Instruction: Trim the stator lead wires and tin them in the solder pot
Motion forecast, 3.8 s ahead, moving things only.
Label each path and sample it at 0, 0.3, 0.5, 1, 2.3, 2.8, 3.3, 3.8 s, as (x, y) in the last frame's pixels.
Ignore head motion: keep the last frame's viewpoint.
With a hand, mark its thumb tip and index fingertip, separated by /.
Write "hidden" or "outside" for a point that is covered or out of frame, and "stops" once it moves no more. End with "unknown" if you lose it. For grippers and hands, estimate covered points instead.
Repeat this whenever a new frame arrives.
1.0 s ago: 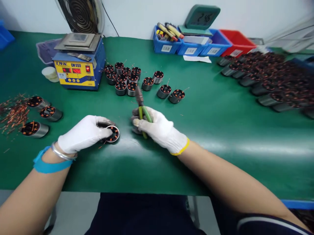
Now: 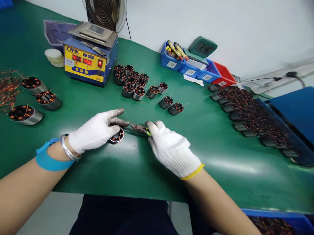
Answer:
green-handled cutting pliers: (145, 131) (143, 130) (145, 131) (140, 128) (140, 118) (126, 151) (219, 133) (223, 133)
copper-wound stator: (116, 134) (115, 135) (116, 135) (115, 134) (116, 134) (125, 135) (241, 131) (241, 131)
left hand: (123, 129)/(124, 110) (124, 128)/(125, 110) (124, 129)/(125, 112) (125, 127)/(128, 114) (121, 123)/(123, 105) (101, 98)/(97, 82) (98, 97)/(97, 81) (146, 134)/(141, 109)
right hand: (152, 136)/(149, 124) (150, 135)/(147, 124) (151, 137)/(148, 124) (144, 132)/(146, 127) (143, 122)/(146, 115) (134, 144)/(130, 136) (207, 130)/(210, 123) (226, 123)/(218, 112)

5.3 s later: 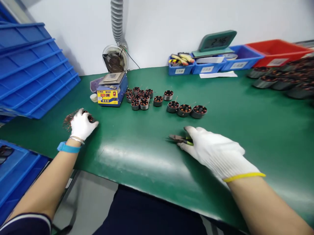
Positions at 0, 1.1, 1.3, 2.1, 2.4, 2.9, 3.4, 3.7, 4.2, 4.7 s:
copper-wound stator: (90, 119) (137, 135) (135, 137) (132, 137) (132, 136) (134, 136) (132, 135) stops
left hand: (98, 120)/(91, 116) (137, 145)/(135, 116) (142, 146)/(133, 116) (138, 148)/(135, 124) (138, 143)/(135, 134) (138, 141)/(135, 136) (137, 141)/(134, 136) (137, 142)/(135, 136) stops
right hand: (179, 139)/(187, 134) (145, 153)/(145, 133) (142, 152)/(144, 134) (143, 134)/(150, 137) (150, 134)/(156, 141) (142, 130)/(144, 132) (134, 132)/(138, 127) (148, 138)/(148, 141) (140, 142)/(140, 140) (141, 146)/(143, 134)

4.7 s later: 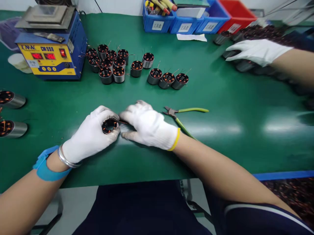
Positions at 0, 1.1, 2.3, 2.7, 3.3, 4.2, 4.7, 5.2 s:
copper-wound stator: (110, 126) (115, 129) (116, 116) (115, 130) (114, 130) (99, 124) (121, 130) (103, 128)
left hand: (117, 127)/(117, 121) (118, 128)/(120, 127) (116, 126)/(111, 109) (107, 120)/(113, 132) (124, 133)/(121, 120) (96, 103)/(111, 115) (130, 139)/(121, 121) (110, 129)/(110, 121)
right hand: (124, 133)/(123, 116) (117, 124)/(125, 124) (127, 121)/(128, 123) (128, 127)/(131, 130) (125, 127)/(128, 128) (132, 120)/(127, 102) (138, 125)/(144, 129) (186, 141)/(191, 101)

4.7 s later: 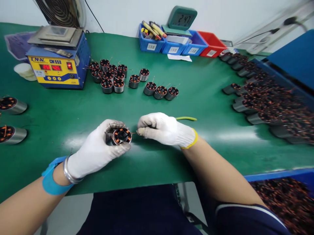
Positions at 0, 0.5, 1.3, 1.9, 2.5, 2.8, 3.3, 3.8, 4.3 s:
green-handled cutting pliers: (180, 119) (180, 119) (145, 121) (114, 133) (109, 133) (111, 133) (118, 135) (124, 120) (129, 117)
copper-wound stator: (122, 136) (103, 134) (105, 127) (104, 126) (104, 125) (105, 126) (103, 135) (120, 135) (123, 130)
left hand: (130, 144)/(122, 128) (111, 135)/(110, 128) (113, 124)/(112, 128) (112, 122)/(113, 125) (112, 122)/(114, 126) (112, 123)/(114, 126) (111, 141)/(104, 130) (120, 138)/(116, 133) (118, 130)/(113, 135)
right hand: (137, 132)/(142, 136) (179, 147)/(181, 111) (157, 130)/(150, 115) (146, 148)/(133, 139) (143, 149)/(133, 139) (140, 148)/(129, 137) (136, 143)/(133, 139) (123, 138)/(124, 123) (124, 136)/(127, 118)

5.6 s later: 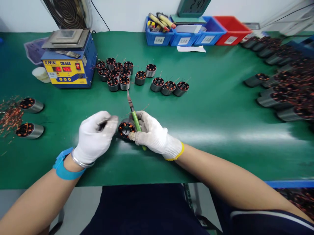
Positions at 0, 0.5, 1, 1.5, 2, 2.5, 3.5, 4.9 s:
green-handled cutting pliers: (134, 114) (139, 113) (136, 119) (142, 114) (154, 127) (128, 166) (127, 158) (156, 134)
copper-wound stator: (127, 130) (130, 123) (122, 136) (127, 133) (111, 136) (114, 128) (119, 134) (117, 137)
left hand: (107, 115)/(101, 121) (92, 105)/(91, 111) (120, 125)/(119, 123) (129, 139)/(122, 137) (118, 131)/(113, 122) (115, 115)/(114, 112) (117, 130)/(113, 134) (115, 125)/(113, 106)
right hand: (125, 137)/(130, 118) (127, 130)/(134, 117) (137, 138)/(135, 124) (139, 132)/(138, 121) (149, 130)/(141, 125) (126, 156)/(123, 150) (130, 149)/(127, 147) (146, 134)/(137, 132)

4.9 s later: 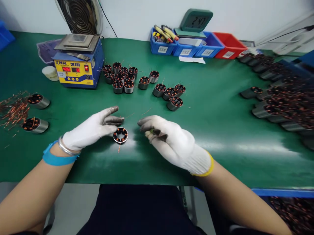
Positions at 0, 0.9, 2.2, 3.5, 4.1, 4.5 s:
green-handled cutting pliers: (158, 136) (131, 119) (126, 117) (227, 128) (176, 129) (159, 131)
copper-wound stator: (121, 136) (118, 135) (119, 135) (244, 117) hidden hidden
left hand: (120, 124)/(117, 107) (120, 126)/(122, 108) (115, 127)/(118, 107) (122, 122)/(116, 103) (150, 121)/(133, 101) (53, 122)/(9, 105)
right hand: (148, 135)/(140, 133) (145, 111)/(145, 113) (132, 107)/(129, 109) (223, 128)/(223, 119) (173, 128)/(170, 122) (154, 131)/(151, 124)

